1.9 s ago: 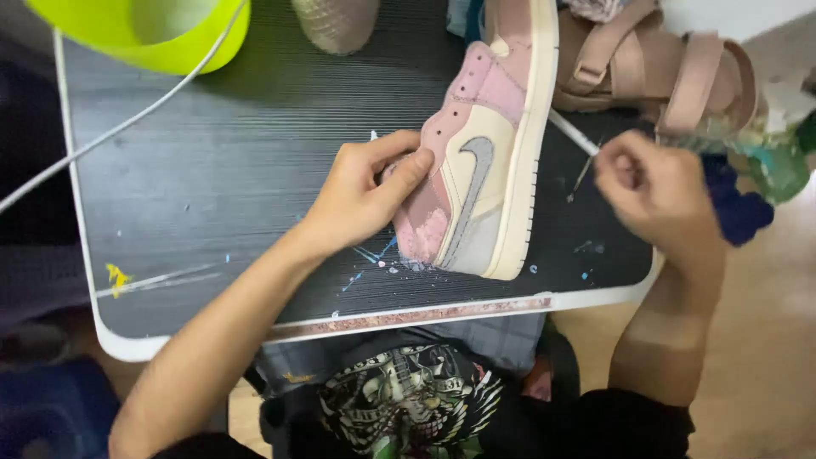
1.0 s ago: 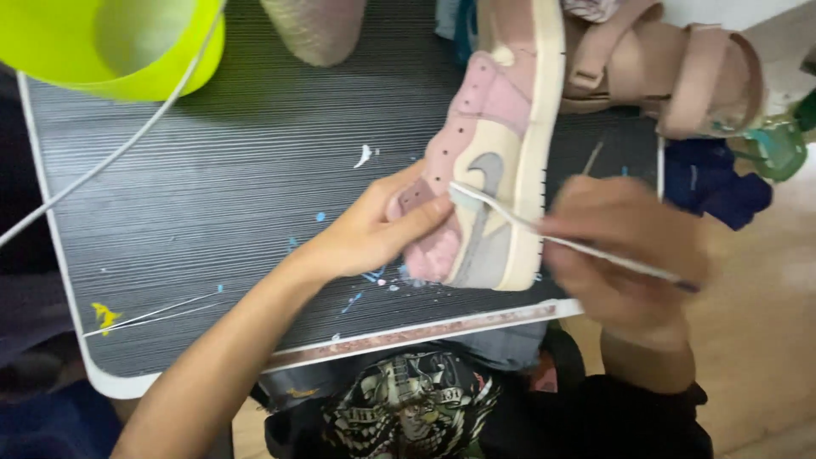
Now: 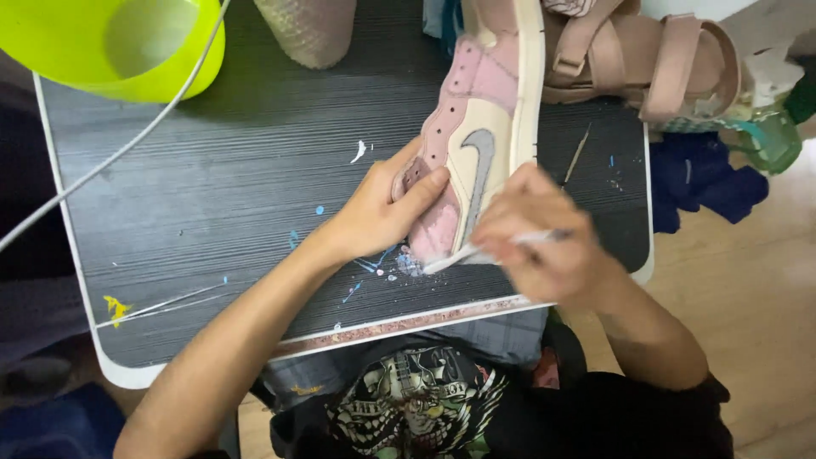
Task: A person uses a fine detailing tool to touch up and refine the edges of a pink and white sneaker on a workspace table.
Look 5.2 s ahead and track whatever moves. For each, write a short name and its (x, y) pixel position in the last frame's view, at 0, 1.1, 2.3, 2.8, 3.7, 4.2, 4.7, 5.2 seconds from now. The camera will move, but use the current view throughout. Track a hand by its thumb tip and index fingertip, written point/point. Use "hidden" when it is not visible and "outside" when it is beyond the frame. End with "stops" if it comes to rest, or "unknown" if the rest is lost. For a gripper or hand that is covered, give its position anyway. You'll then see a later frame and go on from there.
white toothbrush: (500, 246) (530, 218) (555, 198) (496, 255) (521, 206) (489, 242) (618, 207) (551, 186)
left hand: (443, 174)/(456, 152) (440, 170)/(461, 150) (443, 195)/(438, 194) (442, 189)/(450, 178) (427, 171)/(453, 166) (419, 163)/(452, 146) (448, 197)/(448, 182) (451, 218)/(452, 178)
right hand: (483, 236)/(478, 248) (532, 215)/(510, 220) (565, 187)/(545, 193) (481, 252)/(483, 264) (517, 202)/(499, 211) (471, 239)/(464, 251) (638, 198)/(610, 201) (550, 145)/(539, 154)

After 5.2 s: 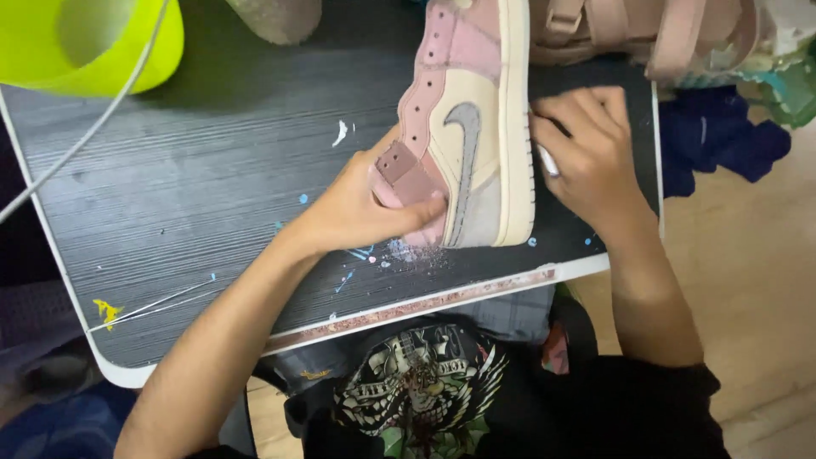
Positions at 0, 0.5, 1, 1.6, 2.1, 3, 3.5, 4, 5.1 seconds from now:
thin metal detailing tool: (575, 130) (577, 137) (595, 155) (491, 238) (462, 220) (470, 210) (475, 205) (472, 197) (465, 204)
left hand: (441, 203)/(440, 160) (391, 138)/(441, 123) (420, 160)/(445, 122) (441, 203)/(431, 168) (415, 165)/(429, 171) (416, 166)/(421, 189) stops
right hand: (547, 116)/(535, 127) (605, 116)/(580, 105) (602, 162)/(607, 150) (460, 254)/(466, 267) (445, 215)/(462, 245) (450, 206)/(476, 241) (465, 202)/(485, 232) (462, 194)/(481, 228) (450, 197)/(475, 235)

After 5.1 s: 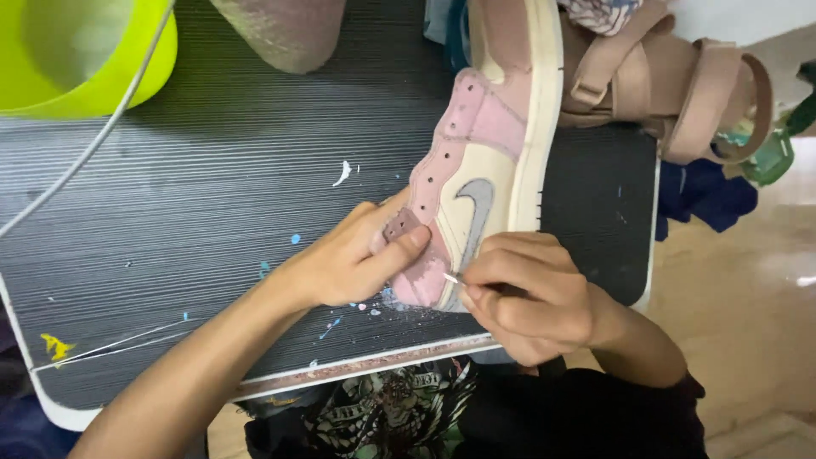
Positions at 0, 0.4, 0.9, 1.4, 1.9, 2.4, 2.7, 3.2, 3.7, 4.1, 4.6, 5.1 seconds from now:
left hand: (432, 239)/(429, 246) (425, 236)/(440, 228) (426, 235)/(426, 246) (429, 233)/(437, 236) (429, 237)/(435, 242) (427, 236)/(435, 241) (429, 236)/(428, 247) (424, 233)/(428, 246) (425, 236)/(429, 247) (423, 233)/(444, 227) (425, 234)/(451, 209) (424, 234)/(452, 206)
right hand: (465, 275)/(487, 317) (459, 275)/(506, 299) (464, 276)/(477, 316) (465, 281)/(480, 316) (461, 290)/(480, 323) (453, 288)/(474, 325) (472, 281)/(475, 312) (464, 278)/(466, 311) (462, 285)/(463, 312) (467, 280)/(496, 318) (460, 276)/(493, 315) (460, 291)/(493, 325)

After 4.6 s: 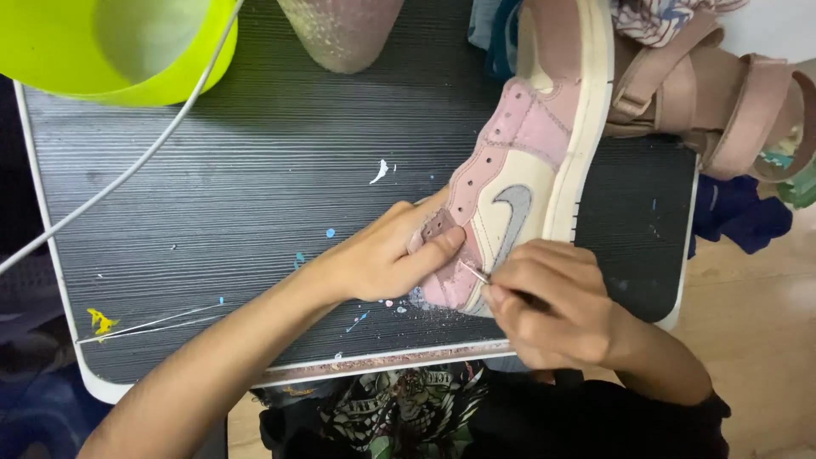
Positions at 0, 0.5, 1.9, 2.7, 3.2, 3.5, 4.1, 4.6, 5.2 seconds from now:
thin metal detailing tool: (505, 288) (506, 301) (506, 301) (505, 293) (504, 300) (496, 304) (506, 288) (505, 303) (505, 294)
right hand: (495, 278)/(527, 319) (495, 293)/(526, 329) (488, 289)/(528, 331) (486, 286)/(527, 322) (483, 292)/(522, 323) (481, 303)/(522, 331) (486, 274)/(521, 313) (485, 296)/(519, 325) (485, 283)/(520, 313)

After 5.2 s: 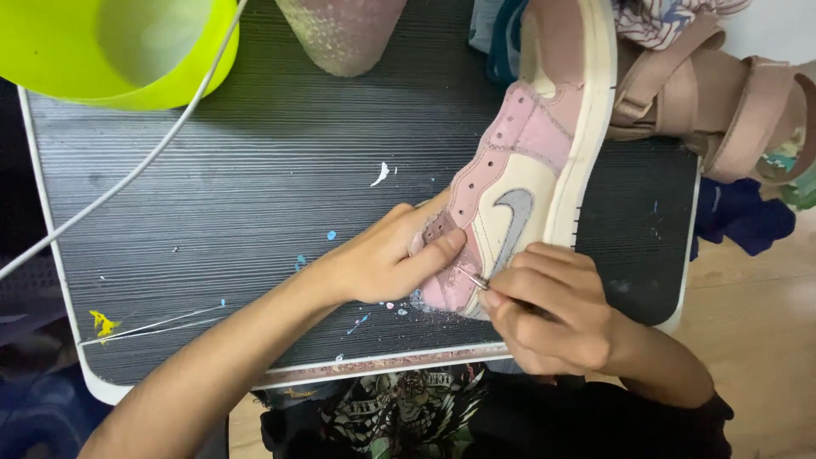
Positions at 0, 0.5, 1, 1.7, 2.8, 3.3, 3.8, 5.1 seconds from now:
left hand: (462, 236)/(489, 206) (461, 235)/(492, 200) (459, 234)/(487, 214) (460, 236)/(488, 213) (460, 234)/(483, 215) (460, 233)/(481, 221) (461, 237)/(482, 221) (459, 230)/(476, 232)
right hand: (485, 286)/(520, 316) (485, 294)/(514, 325) (481, 297)/(519, 330) (479, 295)/(508, 319) (476, 300)/(507, 325) (476, 289)/(505, 320) (477, 292)/(508, 318) (478, 301)/(484, 330)

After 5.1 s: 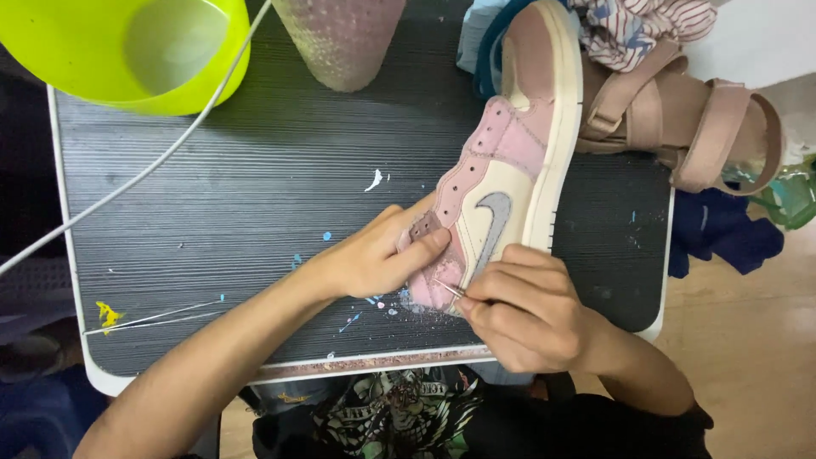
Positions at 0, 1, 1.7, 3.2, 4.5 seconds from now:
left hand: (446, 231)/(463, 235) (449, 235)/(469, 216) (449, 234)/(456, 244) (448, 233)/(455, 231) (447, 235)/(459, 228)
right hand: (461, 294)/(467, 322) (456, 290)/(485, 311) (466, 291)/(471, 317) (454, 299)/(478, 315) (452, 297)/(488, 323)

